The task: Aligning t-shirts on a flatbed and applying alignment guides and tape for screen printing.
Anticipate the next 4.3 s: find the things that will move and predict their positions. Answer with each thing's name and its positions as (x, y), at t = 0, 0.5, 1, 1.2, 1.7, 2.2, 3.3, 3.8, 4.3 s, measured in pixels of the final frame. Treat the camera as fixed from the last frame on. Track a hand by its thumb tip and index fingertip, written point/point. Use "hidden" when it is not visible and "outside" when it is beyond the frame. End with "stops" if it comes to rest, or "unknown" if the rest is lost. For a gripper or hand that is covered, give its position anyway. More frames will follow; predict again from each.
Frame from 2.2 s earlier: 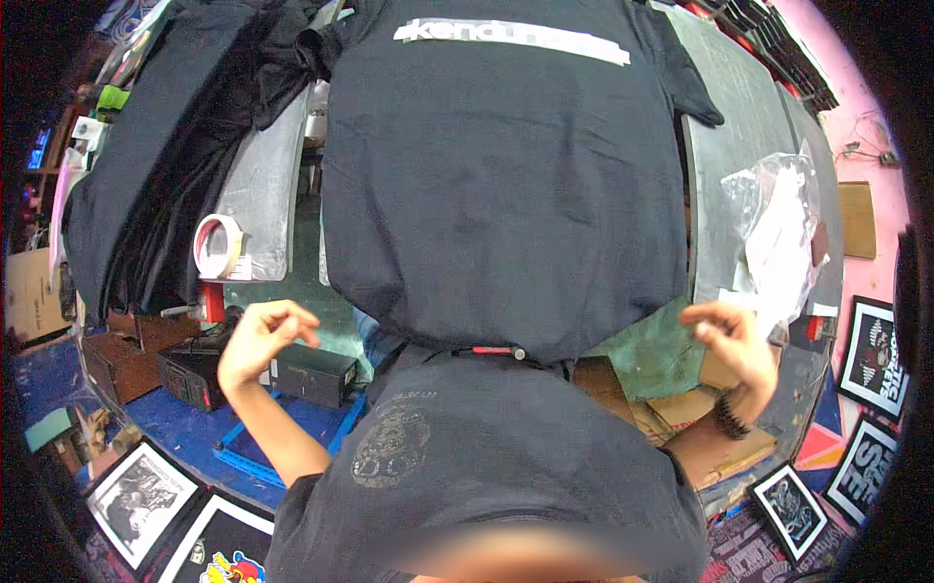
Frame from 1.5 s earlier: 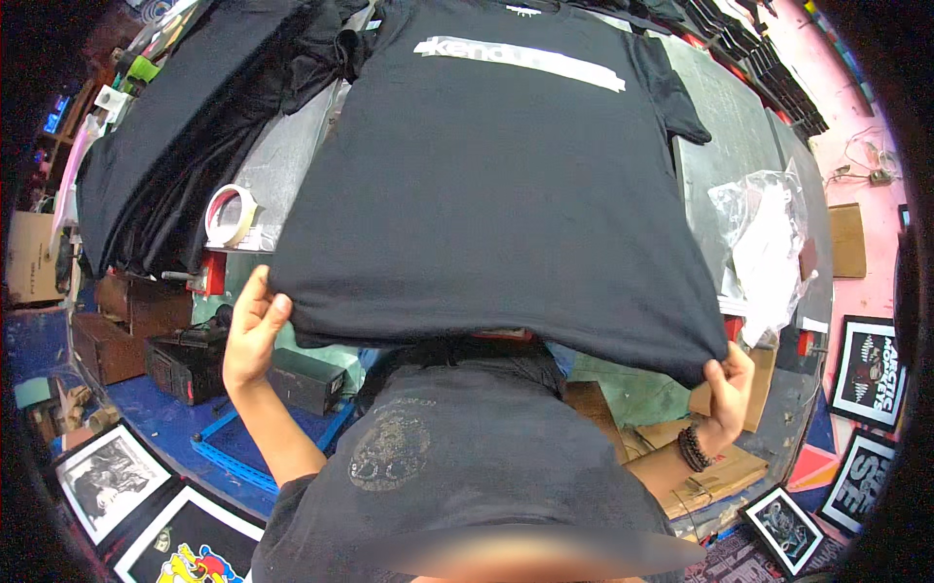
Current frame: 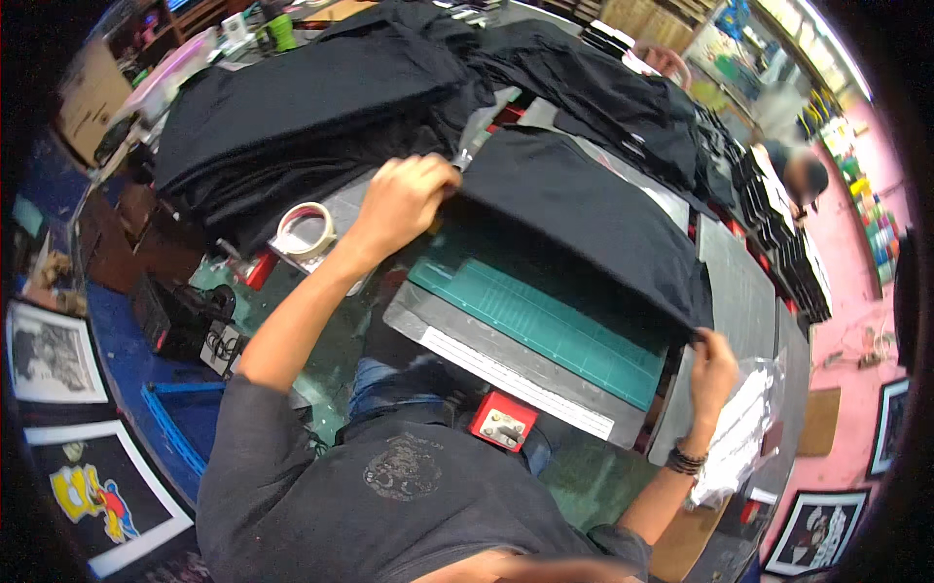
black t-shirt with taped lettering: (584, 219) (478, 141) outside (288, 5) (303, 102) (309, 111) (330, 119) (325, 109) (325, 109)
black t-shirt with white logo: (606, 95) (606, 95) (606, 95) (606, 95) (606, 95) (606, 95) (606, 95) (607, 90) (673, 143)
right hand: (705, 345)/(706, 330) (844, 126)/(847, 109) outside outside (440, 90)/(395, 65) (458, 106)/(415, 77) (502, 87)/(509, 84) (684, 142)/(684, 143) (748, 66)/(740, 68)

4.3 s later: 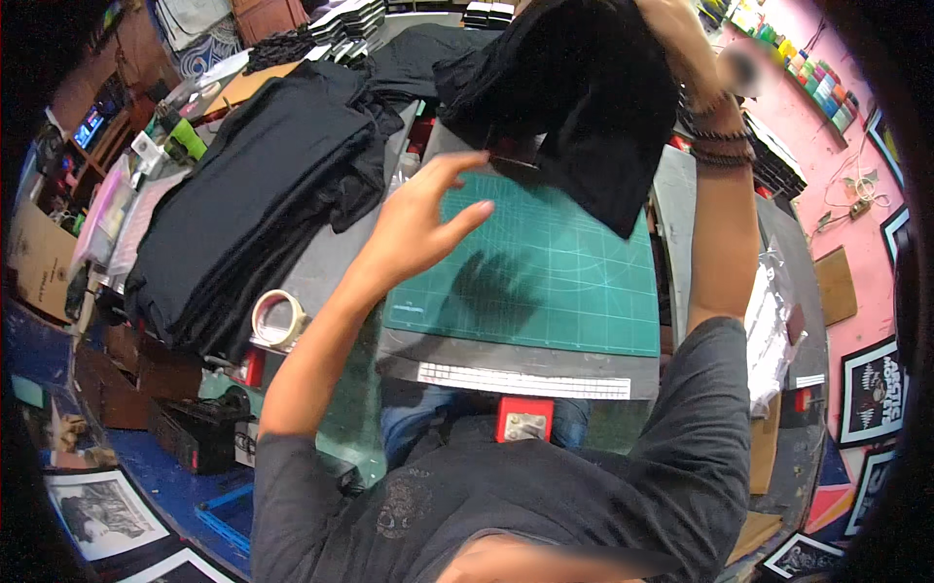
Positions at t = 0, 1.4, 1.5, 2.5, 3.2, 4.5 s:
black t-shirt with white logo: (576, 95) (497, 275) (494, 273) (481, 291) (485, 321) (656, 254)
left hand: (481, 204)/(474, 154) (396, 345)/(397, 322) (393, 365)/(404, 337) (460, 284)/(470, 260) (434, 259)/(428, 225) (773, 564)/(760, 526)
right hand: outside (625, 260)/(621, 239) (611, 248)/(610, 230) (499, 263)/(530, 274) (559, 287)/(578, 267) (803, 365)/(812, 300)

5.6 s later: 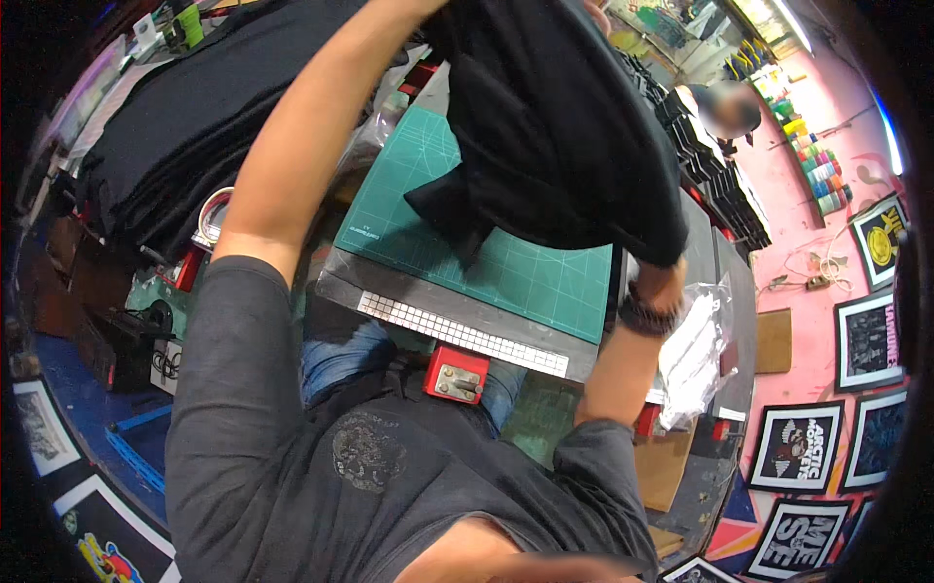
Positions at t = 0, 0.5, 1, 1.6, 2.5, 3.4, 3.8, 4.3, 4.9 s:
black t-shirt with white logo: (555, 138) (625, 226) (638, 104) (681, 235) (544, 329) (444, 121) (514, 161) (481, 104) (496, 111)
left hand: outside (620, 163)/(643, 101) (426, 68)/(436, 46) (619, 230)/(625, 225) outside outside (536, 83)/(549, 96) outside unknown
right hand: (673, 177)/(664, 135) (747, 146)/(747, 130) (835, 154)/(793, 88) (798, 344)/(806, 310) (545, 375)/(524, 282) outside (625, 1)/outside (650, 98)/(651, 78) (653, 220)/(640, 163)

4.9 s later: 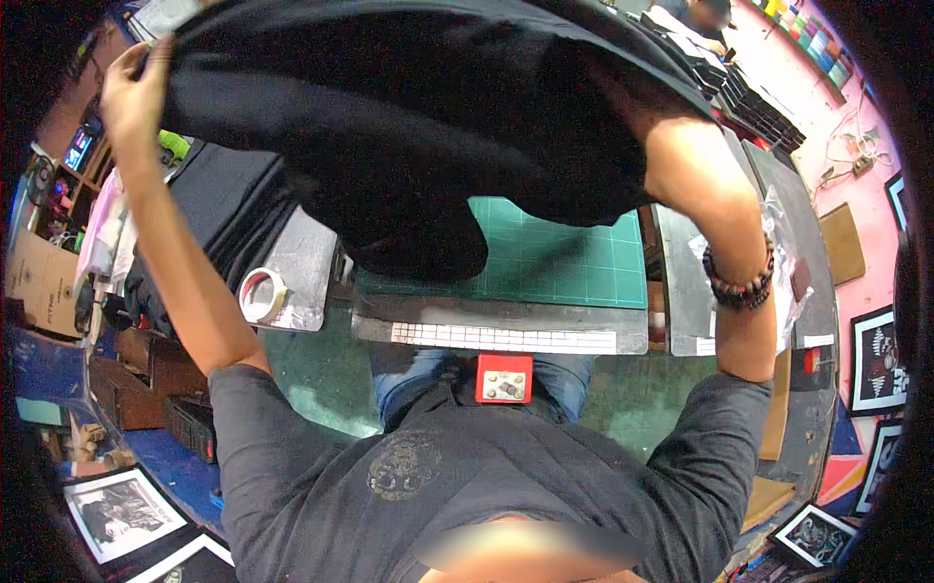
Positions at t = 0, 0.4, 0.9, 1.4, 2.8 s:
black t-shirt with white logo: (430, 124) (496, 223) (478, 234) (487, 242) (504, 244)
left hand: (169, 32)/(153, 40) (484, 259)/(491, 215) (450, 280)/(449, 272) (498, 254)/(498, 240) (463, 239)/(465, 226)
right hand: (652, 159)/(613, 105) (570, 313)/(562, 289) (545, 242)/(557, 227) (569, 230)/(563, 220) (656, 194)/(661, 186)

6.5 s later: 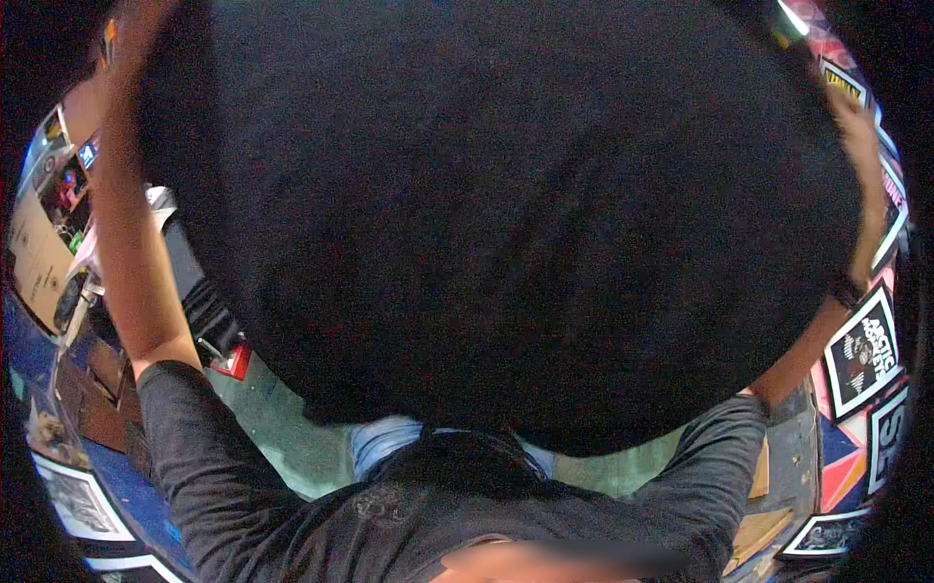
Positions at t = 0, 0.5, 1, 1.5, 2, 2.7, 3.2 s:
black t-shirt with white logo: (496, 219) (470, 320) (479, 338) (481, 326) (473, 323) (473, 327) (473, 334)
right hand: (806, 96)/(808, 97) (620, 196)/(628, 202) (580, 253)/(586, 269) (576, 250)/(574, 250) (578, 250)/(592, 241) (582, 251)/(588, 223) (575, 238)/(580, 240)

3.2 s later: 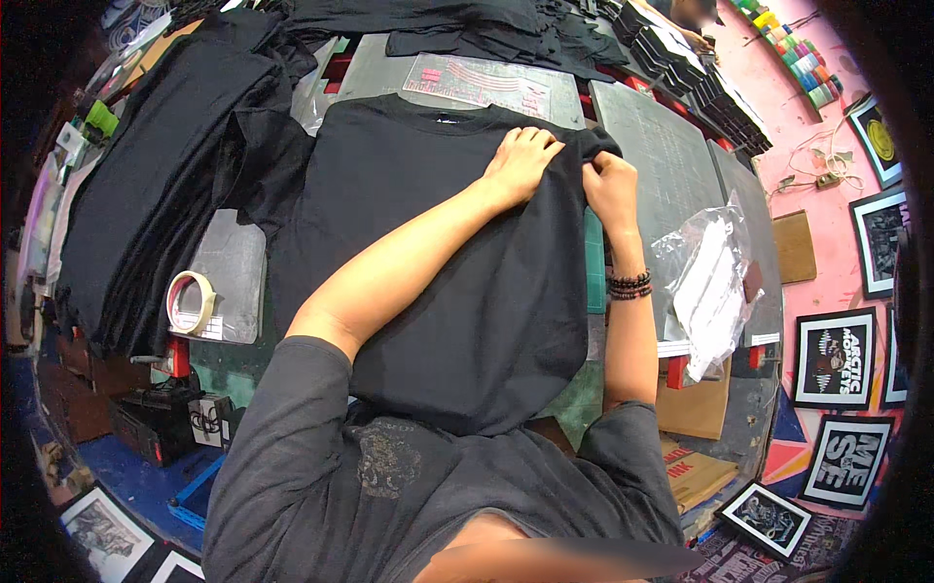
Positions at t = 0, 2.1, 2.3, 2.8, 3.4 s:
black t-shirt with white logo: (445, 270) (432, 310) (432, 310) (432, 320) (439, 381)
left hand: (544, 168)/(559, 145) (255, 448)/(323, 387) (281, 398)/(280, 386) (282, 374)/(295, 349) (211, 458)/(186, 386)
right hand: (585, 163)/(590, 166) (712, 239)/(710, 242) (612, 398)/(609, 381) (610, 392)/(599, 367) (730, 311)/(730, 288)

